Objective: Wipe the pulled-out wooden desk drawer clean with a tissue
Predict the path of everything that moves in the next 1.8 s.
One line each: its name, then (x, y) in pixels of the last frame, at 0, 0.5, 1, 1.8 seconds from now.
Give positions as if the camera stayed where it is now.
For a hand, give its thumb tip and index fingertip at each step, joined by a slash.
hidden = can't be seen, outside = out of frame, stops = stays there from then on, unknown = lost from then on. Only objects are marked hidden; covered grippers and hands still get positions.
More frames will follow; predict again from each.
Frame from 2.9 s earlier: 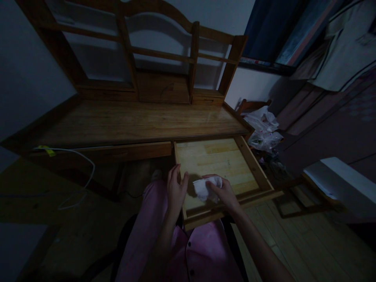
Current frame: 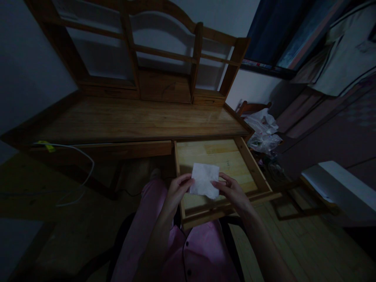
white tissue: (204, 180) (209, 188) (227, 168) (242, 151)
right hand: (214, 183)/(212, 177) (214, 186)/(211, 187) unknown

